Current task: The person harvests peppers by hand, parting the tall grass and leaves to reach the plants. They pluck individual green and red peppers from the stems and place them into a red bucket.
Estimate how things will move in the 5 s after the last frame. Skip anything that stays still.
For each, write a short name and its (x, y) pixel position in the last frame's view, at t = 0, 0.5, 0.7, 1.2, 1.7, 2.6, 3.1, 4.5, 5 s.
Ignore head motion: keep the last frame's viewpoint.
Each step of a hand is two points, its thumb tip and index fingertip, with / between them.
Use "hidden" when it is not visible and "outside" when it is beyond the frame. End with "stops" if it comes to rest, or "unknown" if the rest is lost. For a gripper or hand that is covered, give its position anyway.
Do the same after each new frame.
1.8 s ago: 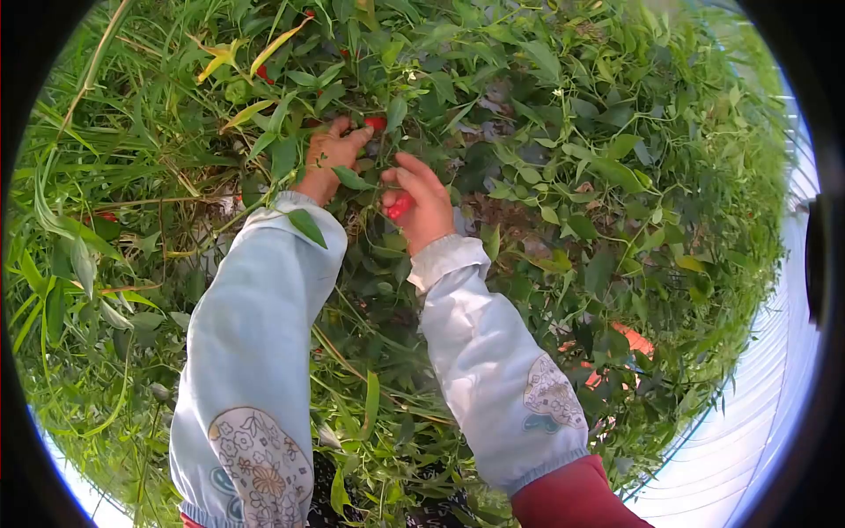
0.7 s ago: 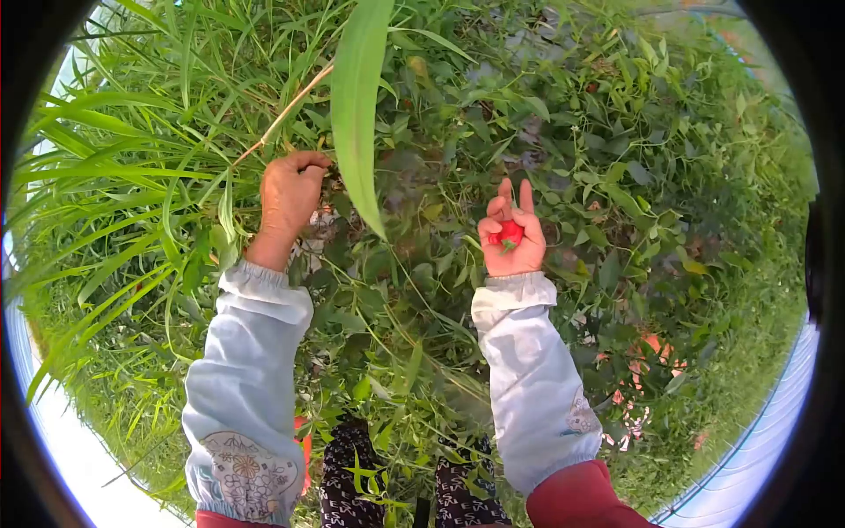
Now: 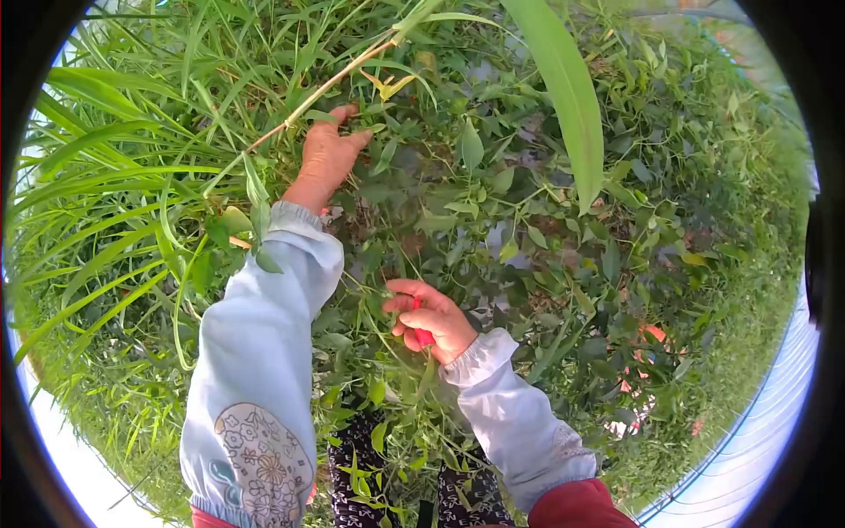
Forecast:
handful of red peppers: (422, 333) (434, 328) (419, 328) (410, 354) (403, 374) (373, 358) (383, 347) (391, 317) (387, 316)
left hand: (366, 134)/(351, 104) (378, 215)/(359, 210) (361, 221)/(354, 209) (383, 390)/(348, 296) (420, 134)/(428, 122) (317, 118)/(317, 117) (303, 95)/(306, 93) (278, 172)/(278, 164) (324, 126)/(330, 126)
right hand: (407, 317)/(393, 287) (432, 303)/(419, 259) (425, 300)/(424, 240) (395, 331)/(349, 298) (412, 347)/(399, 333) (367, 325)/(357, 318) (379, 311)/(367, 307) (395, 277)/(375, 271) (389, 277)/(371, 275)

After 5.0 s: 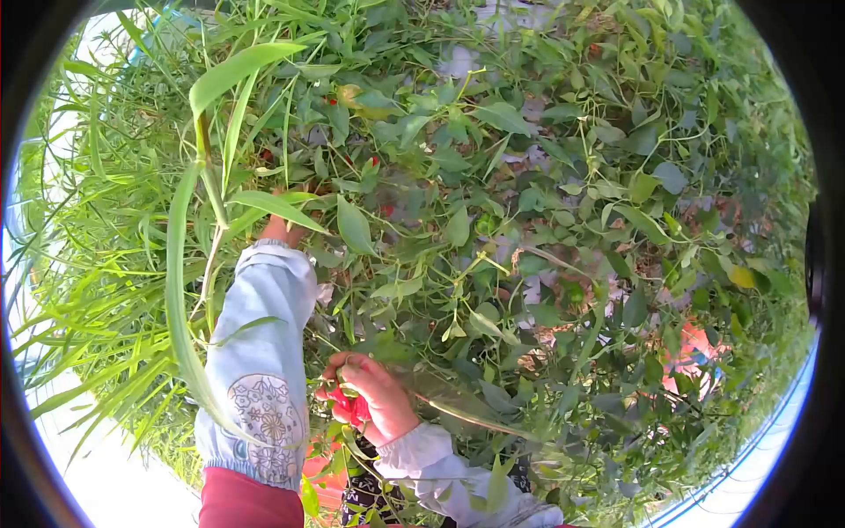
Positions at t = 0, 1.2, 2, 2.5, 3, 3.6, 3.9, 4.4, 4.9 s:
handful of red peppers: (350, 405) (348, 408) (370, 389) (372, 391) (376, 396) (390, 379) (381, 372) (370, 363) (383, 379)
left hand: (297, 175)/(307, 170) (295, 192)/(297, 181) (322, 261)/(321, 253) (269, 237)/(278, 226) (302, 168)/(308, 154) (366, 243)/(367, 224) (366, 268)/(369, 233) (361, 259)/(365, 230) (312, 255)/(311, 223)
right hand: (347, 369)/(335, 362) (347, 367)/(334, 359) (373, 348)/(364, 339) (379, 350)/(367, 340) (380, 354)/(368, 344) (399, 339)/(388, 328) (386, 340)/(387, 312) (346, 362)/(351, 322) (388, 344)/(377, 332)

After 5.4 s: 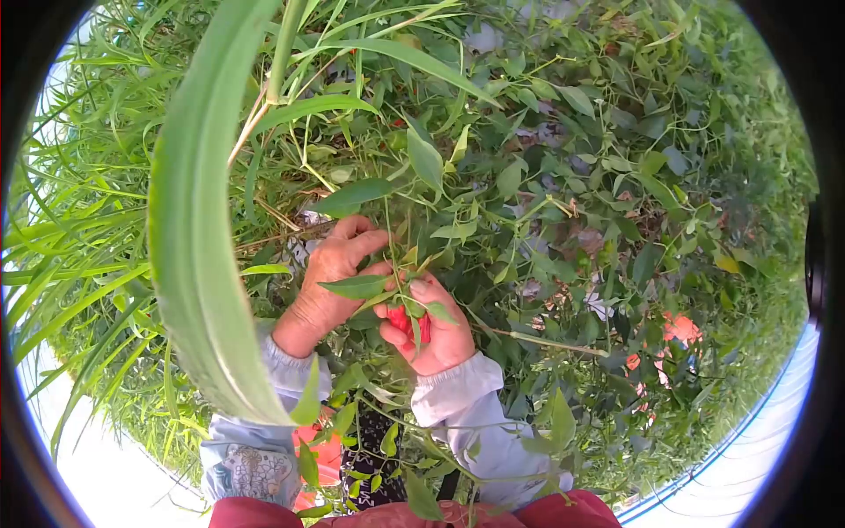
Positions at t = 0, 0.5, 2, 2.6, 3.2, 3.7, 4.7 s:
handful of red peppers: (409, 322) (394, 330) (383, 321) (403, 322) (428, 323) (422, 317) (417, 303)
left hand: (391, 271)/(387, 235) (355, 328)/(343, 299) (361, 98)/(336, 75) (349, 146)/(351, 132) (435, 58)/(441, 40) (357, 87)/(357, 74) (331, 53)/(339, 51)
right hand: (417, 283)/(399, 273) (384, 299)/(378, 287) (373, 295)/(371, 278) (389, 293)/(404, 243) (393, 342)/(391, 273) (391, 330)/(387, 277) (382, 313)/(378, 275)

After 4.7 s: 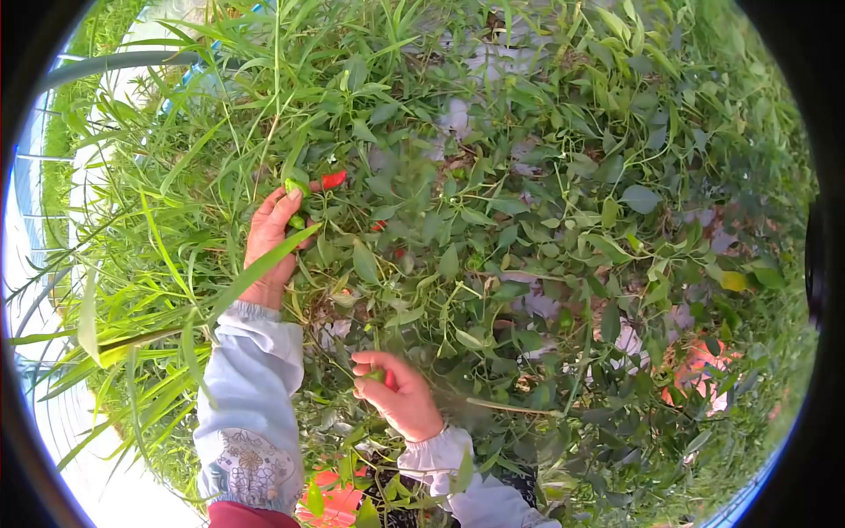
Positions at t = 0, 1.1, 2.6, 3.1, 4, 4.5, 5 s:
handful of red peppers: (388, 379) (395, 375) (328, 495) (364, 469) hidden hidden hidden
handful of green peppers: (297, 195) (432, 150) (276, 478) (252, 510) hidden hidden hidden
left hand: (294, 194)/(303, 187) (426, 163)/(419, 142) (281, 490)/(276, 469) (258, 521)/(250, 503) outside (312, 522)/(314, 521) (374, 255)/(376, 237)
right hand: (359, 386)/(357, 358) (368, 379)/(366, 351) (305, 465)/(306, 459) (335, 448)/(347, 435) outside/(325, 526) (289, 398)/(291, 372) (408, 398)/(410, 361)

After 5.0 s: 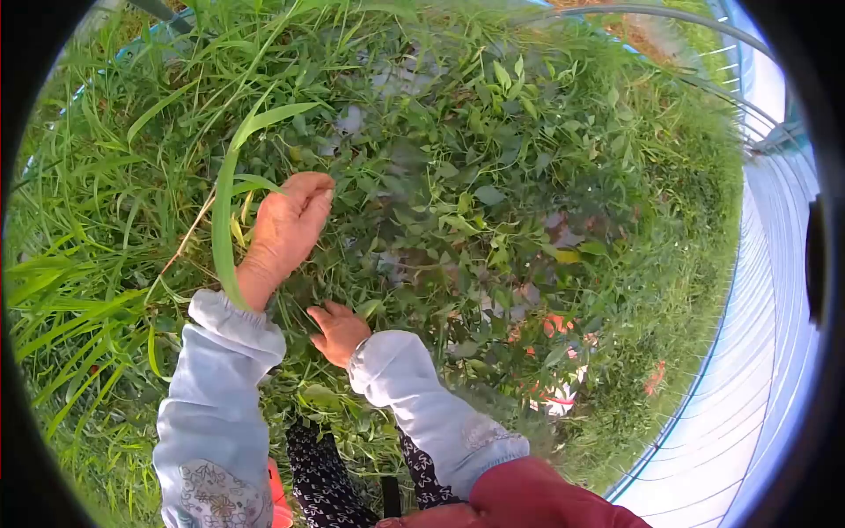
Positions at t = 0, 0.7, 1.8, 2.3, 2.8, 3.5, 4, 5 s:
handful of green peppers: hidden hidden (373, 165) (373, 165) (363, 216) (350, 207) (383, 181) hidden
left hand: (328, 201)/(326, 190) (341, 188)/(334, 192) (347, 154)/(354, 162) (372, 187)/(368, 175) (360, 216)/(367, 199) (363, 216)/(354, 204) (394, 184)/(404, 168) (368, 206)/(367, 191)
right hand: (317, 339)/(315, 307) (275, 369)/(265, 346) (272, 354)/(259, 338) (261, 351)/(253, 340) (260, 363)/(255, 357) (263, 362)/(260, 355) stops

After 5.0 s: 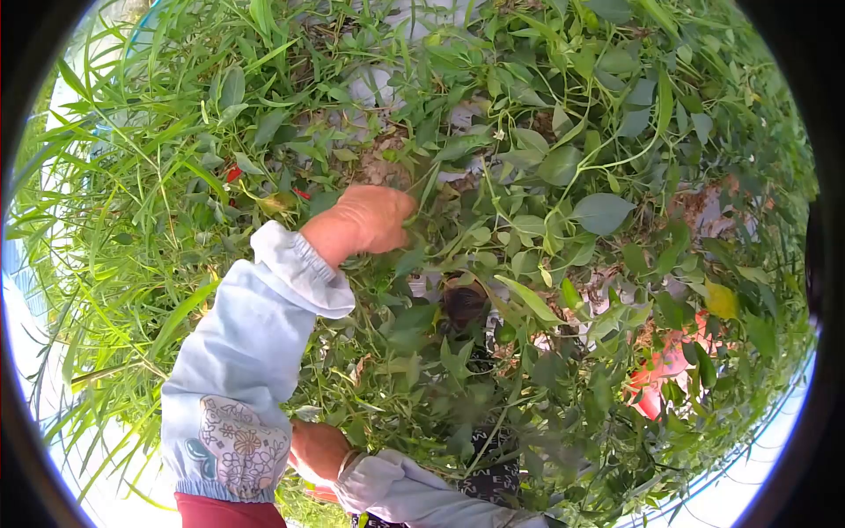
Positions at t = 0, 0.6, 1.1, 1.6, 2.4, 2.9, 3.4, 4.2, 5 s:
handful of green peppers: hidden (406, 295) hidden hidden hidden hidden (266, 313) hidden hidden
left hand: (401, 235)/(403, 204) (389, 292)/(413, 261) (380, 154)/(387, 144) (393, 166)/(394, 153) (293, 355)/(289, 338) (323, 421)/(319, 407) (266, 340)/(257, 317) (286, 427)/(267, 401) (268, 425)/(263, 419)
right hand: (284, 448)/(282, 433) (285, 446)/(283, 430) (283, 441)/(280, 426) (285, 442)/(278, 425) (324, 368)/(309, 359) (341, 366)/(330, 353) (349, 371)/(337, 361) unknown

